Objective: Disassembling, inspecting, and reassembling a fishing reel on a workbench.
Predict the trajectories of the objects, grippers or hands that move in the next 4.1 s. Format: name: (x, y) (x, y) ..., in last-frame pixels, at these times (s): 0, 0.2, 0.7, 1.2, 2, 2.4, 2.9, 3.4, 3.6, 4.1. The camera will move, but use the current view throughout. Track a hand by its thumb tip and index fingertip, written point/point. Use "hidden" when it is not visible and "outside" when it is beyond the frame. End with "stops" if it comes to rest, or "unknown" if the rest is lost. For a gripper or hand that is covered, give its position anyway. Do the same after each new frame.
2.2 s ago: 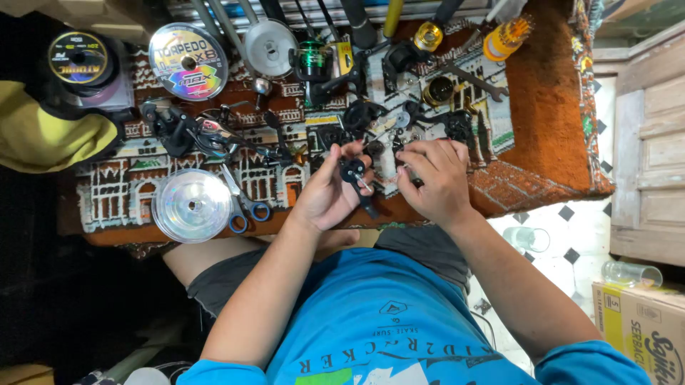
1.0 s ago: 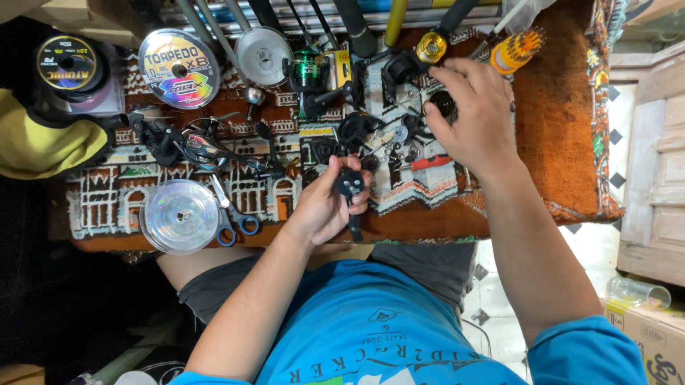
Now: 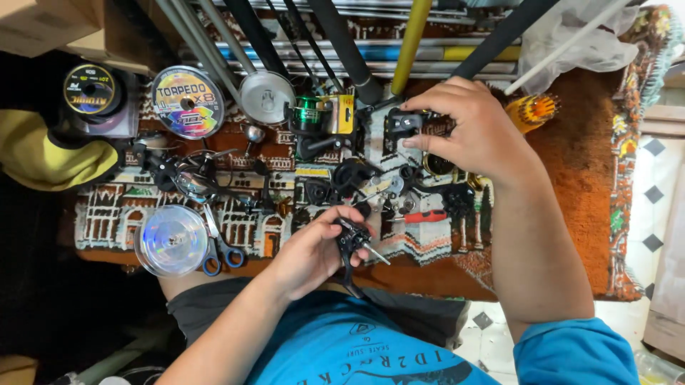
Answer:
black fishing reel body: (351, 240) (332, 210) (321, 223) (315, 217) (331, 189) (344, 216) (352, 230) (359, 236) (362, 238) (364, 241)
black reel rotor with wire bail: (404, 125) (398, 145) (392, 168) (387, 174) (362, 174) (347, 195) (355, 215) (361, 218) stops
left hand: (340, 230)/(356, 222) (330, 209)/(340, 194) (342, 237)/(321, 204) (334, 228)/(312, 196) (336, 191)/(333, 174) (340, 184)/(355, 189) (348, 203)/(361, 196) (350, 207)/(371, 192) (352, 207)/(373, 187) (354, 208)/(375, 187)
right hand: (406, 147)/(403, 108) (401, 171)/(390, 128) (409, 187)/(378, 153) (402, 193)/(376, 152) (359, 195)/(358, 153) (372, 196)/(351, 176) (363, 228)/(330, 186) (356, 210)/(337, 197) (360, 212)/(343, 196) (368, 220)/(351, 197)

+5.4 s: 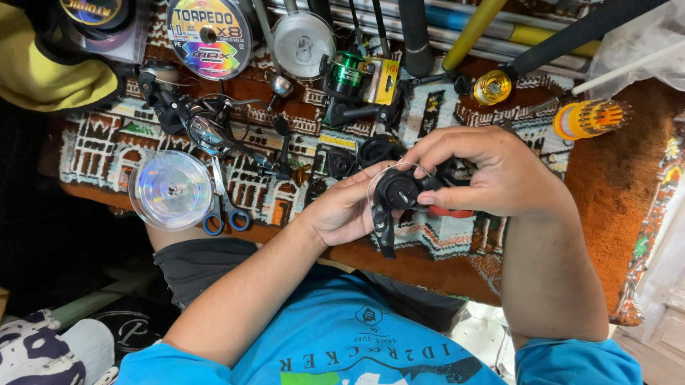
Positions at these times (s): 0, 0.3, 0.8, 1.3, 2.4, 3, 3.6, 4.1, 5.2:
black fishing reel body: (384, 216) (384, 217) (385, 219) (382, 221) (384, 222) (381, 221) (391, 216) (399, 210) (399, 209)
black reel rotor with wire bail: (400, 191) (400, 192) (400, 196) (401, 202) (402, 205) (399, 203) (399, 198) (404, 192) (403, 188)
left hand: (384, 181)/(410, 165) (385, 182)/(410, 166) (383, 181)/(407, 168) (386, 180)/(407, 172) (386, 185)/(408, 176) (383, 183)/(405, 175) (380, 185)/(397, 174) (381, 186)/(392, 172) (385, 187)/(404, 163)
right hand: (422, 200)/(418, 176) (422, 200)/(418, 177) (423, 201)/(413, 179) (421, 202)/(404, 183) (422, 206)/(406, 186) (417, 203)/(400, 183) (423, 202)/(410, 181) (414, 212)/(400, 170) (399, 205)/(383, 168)

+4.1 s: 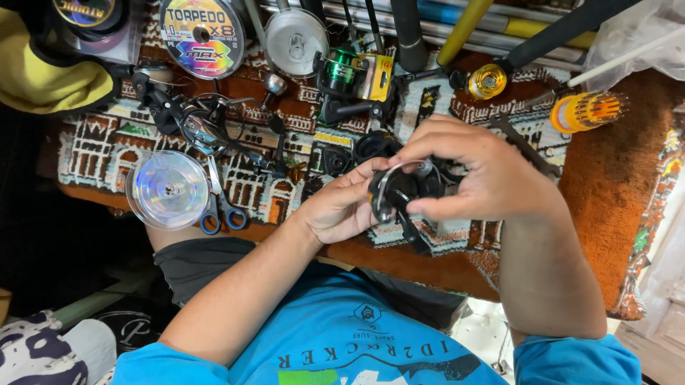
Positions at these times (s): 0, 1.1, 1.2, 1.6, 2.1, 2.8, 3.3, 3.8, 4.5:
black fishing reel body: (394, 207) (395, 206) (393, 207) (391, 206) (383, 192) (388, 202) (383, 206) (382, 205) (378, 207)
black reel rotor with wire bail: (398, 189) (397, 185) (398, 186) (396, 183) (378, 167) (385, 179) (391, 182) stops
left hand: (376, 184)/(387, 169) (379, 184)/(399, 160) (378, 183)/(405, 162) (381, 185)/(401, 165) (357, 177)/(390, 163) (371, 175)/(393, 169) (371, 178)/(392, 170) (368, 174)/(387, 167) (372, 177)/(392, 176)
right hand: (407, 209)/(392, 167) (393, 202)/(375, 166) (395, 201)/(378, 168) (390, 202)/(373, 168) (485, 219)/(390, 153) (532, 164)/(432, 186) (441, 213)/(376, 144) (414, 218)/(379, 140) (417, 199)/(390, 125)

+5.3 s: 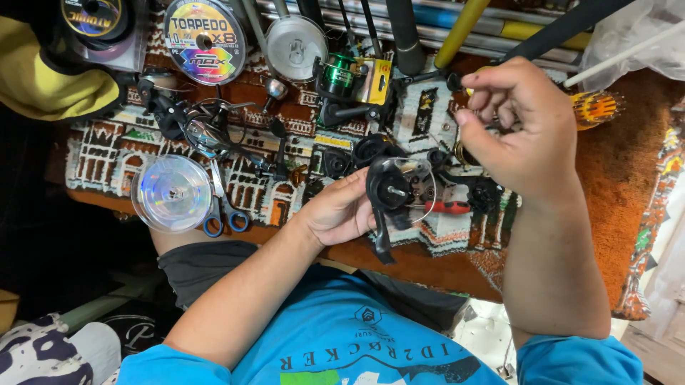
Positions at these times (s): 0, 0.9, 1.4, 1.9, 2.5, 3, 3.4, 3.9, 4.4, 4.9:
black fishing reel body: (380, 209) (385, 202) (382, 194) stops
black reel rotor with wire bail: (390, 187) (401, 190) (394, 174) stops
left hand: (371, 183)/(391, 177) (368, 177)/(390, 170) (362, 166)/(396, 164) (362, 170)/(389, 163) (366, 172)/(394, 164) (367, 172)/(395, 167) (374, 179)/(397, 169) (378, 181)/(399, 172) (380, 183)/(398, 169) (379, 183)/(398, 165)
right hand: (461, 106)/(468, 85) (443, 137)/(445, 126) (432, 161)/(435, 163) (399, 175)/(403, 167) (393, 179)/(400, 167) (396, 179)/(401, 167) (400, 174)/(406, 171) (400, 177)/(405, 176) (402, 179)/(407, 176) (399, 176)/(413, 175)

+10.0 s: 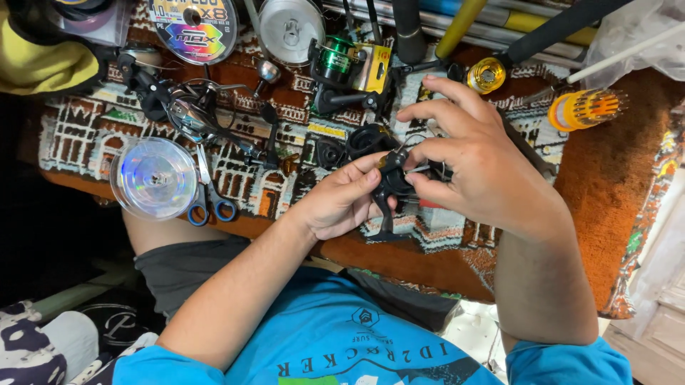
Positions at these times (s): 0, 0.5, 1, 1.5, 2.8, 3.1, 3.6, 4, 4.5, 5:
black fishing reel body: (382, 191) (381, 184) (381, 181) (379, 180) (370, 171) (371, 170) (370, 169) (372, 182) (377, 182) (379, 185)
black reel rotor with wire bail: (397, 174) (394, 177) (396, 175) (393, 170) (399, 161) (396, 157) (387, 164) (384, 172) stops
left hand: (377, 175)/(400, 155) (381, 188)/(396, 152) (388, 192)/(395, 153) (382, 182)/(394, 148) (396, 190)/(389, 143) (388, 188)/(386, 150) (373, 178)/(380, 139) (369, 178)/(388, 150) (374, 177)/(391, 149) (375, 179)/(392, 150)
right hand: (405, 172)/(417, 172) (411, 177)/(415, 169) (413, 184)/(418, 167) (413, 172)/(414, 165) (406, 157)/(411, 154) (398, 157)/(408, 149) (403, 152)/(403, 147) (398, 177)/(401, 168) (396, 172)/(402, 164) (397, 173)/(405, 169)

